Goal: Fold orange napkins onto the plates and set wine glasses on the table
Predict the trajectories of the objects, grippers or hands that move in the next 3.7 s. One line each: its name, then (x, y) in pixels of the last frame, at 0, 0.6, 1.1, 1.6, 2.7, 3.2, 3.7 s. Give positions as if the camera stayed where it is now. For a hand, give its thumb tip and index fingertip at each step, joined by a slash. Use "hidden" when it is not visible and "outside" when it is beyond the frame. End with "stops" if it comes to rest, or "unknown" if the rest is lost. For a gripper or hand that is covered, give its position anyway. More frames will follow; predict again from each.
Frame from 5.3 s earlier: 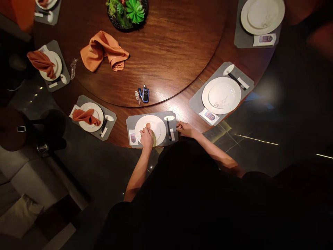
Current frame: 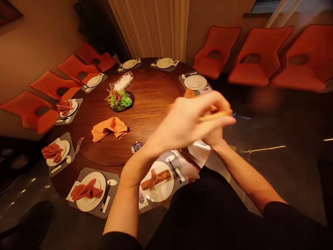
orange cloth napkin: (206, 112) outside (308, 101) (225, 83) (210, 82) (185, 94) (140, 82)
left hand: (221, 110)/(210, 113) (327, 113)/outside (248, 101)/(253, 101) (182, 98)/(178, 98) (206, 90)/(203, 96) (176, 82)/(164, 91) (137, 86)/(131, 91)
right hand: (191, 119)/(194, 110) outside/(313, 164) outside (272, 23)/(279, 26) (213, 60)/(209, 65) (191, 63)/(188, 67) (151, 63)/(151, 64)

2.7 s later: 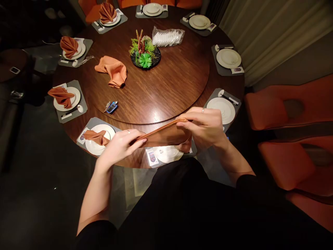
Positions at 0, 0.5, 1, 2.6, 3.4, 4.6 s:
orange cloth napkin: (165, 135) (130, 117) (133, 54) (153, 108) (150, 101) (154, 113)
left hand: (146, 138)/(144, 138) (92, 102)/(86, 96) (106, 59)/(103, 58) (149, 129)/(146, 129) unknown
right hand: (175, 123)/(174, 122) (158, 97)/(163, 96) (152, 45)/(155, 47) (164, 124)/(168, 124) (163, 106)/(168, 107) (164, 125)/(169, 124)

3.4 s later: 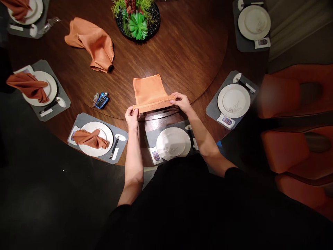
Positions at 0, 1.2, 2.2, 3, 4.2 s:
orange cloth napkin: (151, 94) (155, 108) (155, 109) (159, 118) (160, 139)
right hand: (168, 102)/(174, 103) (168, 122)/(174, 121) (168, 115)/(173, 113) (170, 121)/(175, 121) (187, 128)/(192, 121)

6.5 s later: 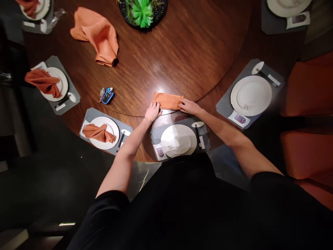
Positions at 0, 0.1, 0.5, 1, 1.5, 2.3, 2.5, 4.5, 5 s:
orange cloth napkin: (168, 101) (165, 101) (168, 99) (162, 106) (165, 106) (162, 105) (164, 106) (173, 126) (182, 156)
left hand: (160, 111)/(159, 106) (159, 109)/(159, 105) (168, 114)/(162, 106) (166, 109)/(161, 102) (165, 109)/(163, 103) (162, 107)/(156, 102) (162, 105)/(163, 102) (173, 126)/(175, 126) (177, 155)/(188, 158)
right hand: (179, 108)/(177, 107) (175, 107)/(172, 104) (156, 88)/(160, 84) (163, 106)/(162, 101) (166, 112)/(164, 109) (169, 108)/(167, 107) (169, 107)/(166, 106) (177, 119)/(178, 119) (186, 168)/(184, 157)

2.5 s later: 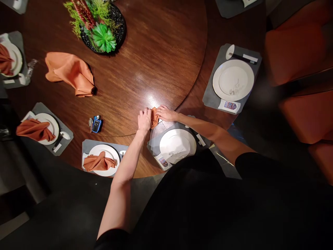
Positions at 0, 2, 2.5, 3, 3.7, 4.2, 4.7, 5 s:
orange cloth napkin: (154, 117) (167, 134) (183, 165) (203, 151) (186, 156) (178, 144) (182, 144) (181, 145)
left hand: (151, 117)/(152, 114) (166, 137)/(169, 135) (177, 167)/(190, 166) (206, 163)/(193, 153) (191, 163)/(186, 158) (183, 146)/(178, 146) (184, 146)/(173, 145) (187, 157)/(183, 155)
right hand: (158, 117)/(156, 117) (169, 128)/(169, 127) (188, 179)/(184, 167) (214, 157)/(204, 148) (201, 142)/(203, 143) (209, 135)/(209, 136) stops

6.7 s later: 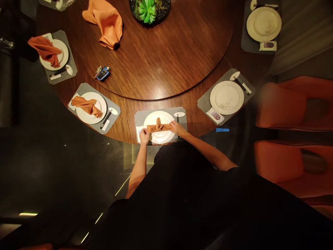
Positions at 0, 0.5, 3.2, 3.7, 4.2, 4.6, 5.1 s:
orange cloth napkin: (105, 22) (105, 22) hidden (137, 45) (209, 132) (272, 82) (209, 67)
right hand: (171, 129)/(169, 126) (170, 130)/(168, 127) (205, 68)/(206, 70) (216, 54)/(225, 46) outside unknown

